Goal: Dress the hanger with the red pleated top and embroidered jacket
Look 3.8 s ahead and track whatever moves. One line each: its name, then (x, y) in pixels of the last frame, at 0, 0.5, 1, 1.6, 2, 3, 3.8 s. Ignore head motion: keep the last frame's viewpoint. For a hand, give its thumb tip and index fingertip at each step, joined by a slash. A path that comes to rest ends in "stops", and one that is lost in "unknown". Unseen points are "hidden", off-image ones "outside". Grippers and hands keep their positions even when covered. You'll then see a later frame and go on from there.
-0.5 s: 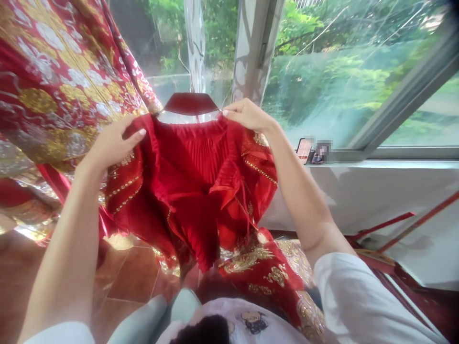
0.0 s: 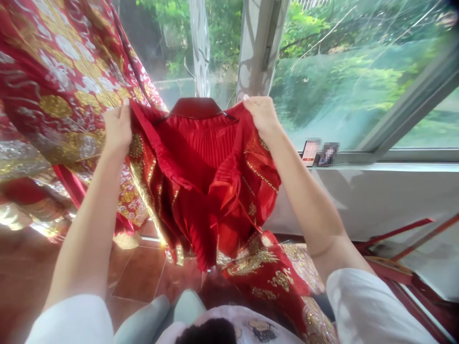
red pleated top with drawstring: (202, 180) (204, 185) (208, 187) (204, 190) (203, 187) (203, 185) (205, 184)
left hand: (134, 96)/(125, 123) (154, 123)/(153, 132) (161, 121)/(145, 140) (155, 137)/(157, 134) (143, 122)/(147, 136) (205, 213)/(206, 211) (212, 233)/(213, 234)

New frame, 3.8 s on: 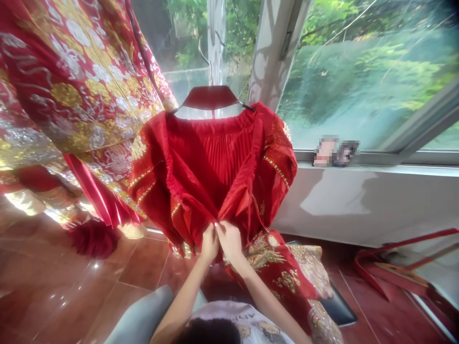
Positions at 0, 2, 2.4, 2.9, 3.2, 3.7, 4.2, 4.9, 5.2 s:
left hand: (218, 229)/(219, 231) (215, 209)/(217, 209) (213, 213)/(216, 215) (215, 206)/(222, 205) (211, 209)/(215, 202) (154, 202)/(160, 203) (214, 225)/(220, 238) (210, 231)/(210, 235) (202, 217)/(208, 219)
right hand: (217, 224)/(217, 232) (211, 181)/(212, 186) (208, 177)/(209, 191) (217, 212)/(216, 218) (221, 197)/(243, 179) (216, 211)/(214, 219) (214, 217)/(208, 222) (203, 216)/(201, 217) (205, 218)/(201, 219)

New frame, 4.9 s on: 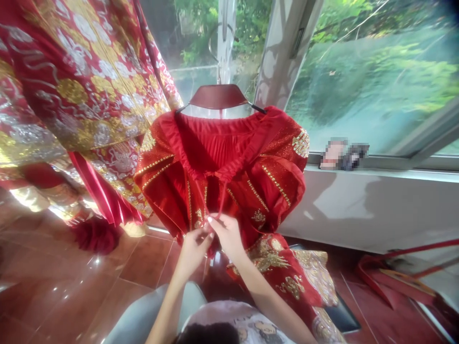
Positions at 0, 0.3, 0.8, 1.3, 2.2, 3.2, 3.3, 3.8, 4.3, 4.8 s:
left hand: (214, 233)/(214, 237) (207, 219)/(212, 221) (200, 218)/(208, 220) (208, 207)/(203, 196) (190, 218)/(195, 216) (215, 212)/(212, 224) (214, 209)/(210, 216) (147, 179)/(140, 183) (123, 169)/(119, 172) (212, 183)/(210, 170)
right hand: (208, 218)/(205, 219) (210, 220)/(206, 221) (208, 221)/(204, 224) (209, 224)/(211, 233) (207, 223)/(206, 229) (217, 219)/(215, 229) (227, 213)/(219, 215) (274, 163)/(263, 165) (285, 140)/(278, 142) (238, 161)/(229, 152)

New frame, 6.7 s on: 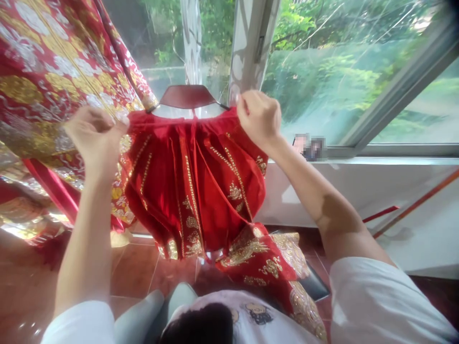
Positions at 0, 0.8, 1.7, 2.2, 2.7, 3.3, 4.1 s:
left hand: (140, 120)/(127, 126) (158, 116)/(153, 117) (192, 145)/(190, 147) (175, 146)/(173, 147) (173, 142)/(167, 137) (172, 143)/(166, 140) (174, 155)/(179, 149)
right hand: (233, 100)/(231, 111) (196, 131)/(194, 136) (195, 138)/(188, 140) (213, 140)/(214, 142) (212, 134)/(215, 135) (215, 133)/(217, 133) (209, 239)/(209, 240)

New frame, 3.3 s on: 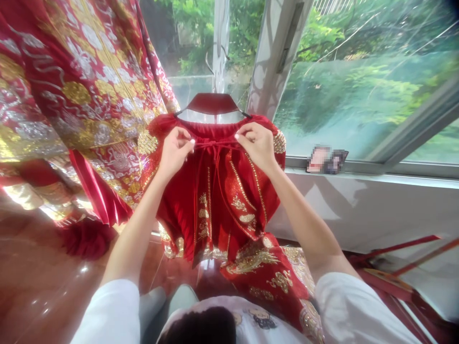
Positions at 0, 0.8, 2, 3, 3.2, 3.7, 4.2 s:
red pleated top with drawstring: (213, 187) (211, 183) (209, 184) (210, 184) (213, 180) (210, 180) (211, 170)
left hand: (194, 143)/(189, 139) (196, 153)/(201, 148) (215, 150)/(212, 147) (167, 115)/(164, 123) (165, 106)/(159, 122) (168, 104)/(155, 122) (173, 170)/(153, 145)
right hand: (236, 136)/(237, 136) (219, 240)/(218, 241) (243, 183)/(245, 190) (253, 113)/(250, 119) (249, 103)/(254, 118) (252, 107)/(262, 123) (255, 200)/(250, 191)

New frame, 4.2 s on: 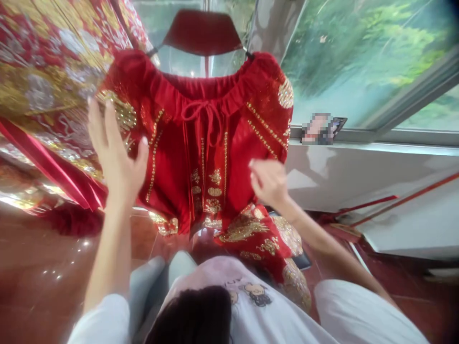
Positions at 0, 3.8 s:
red jacket with gold embroidery: (262, 244) (145, 143)
left hand: (151, 145)/(113, 107) (174, 129)/(167, 129)
right hand: (252, 176)/(246, 166) (148, 14)/(145, 11)

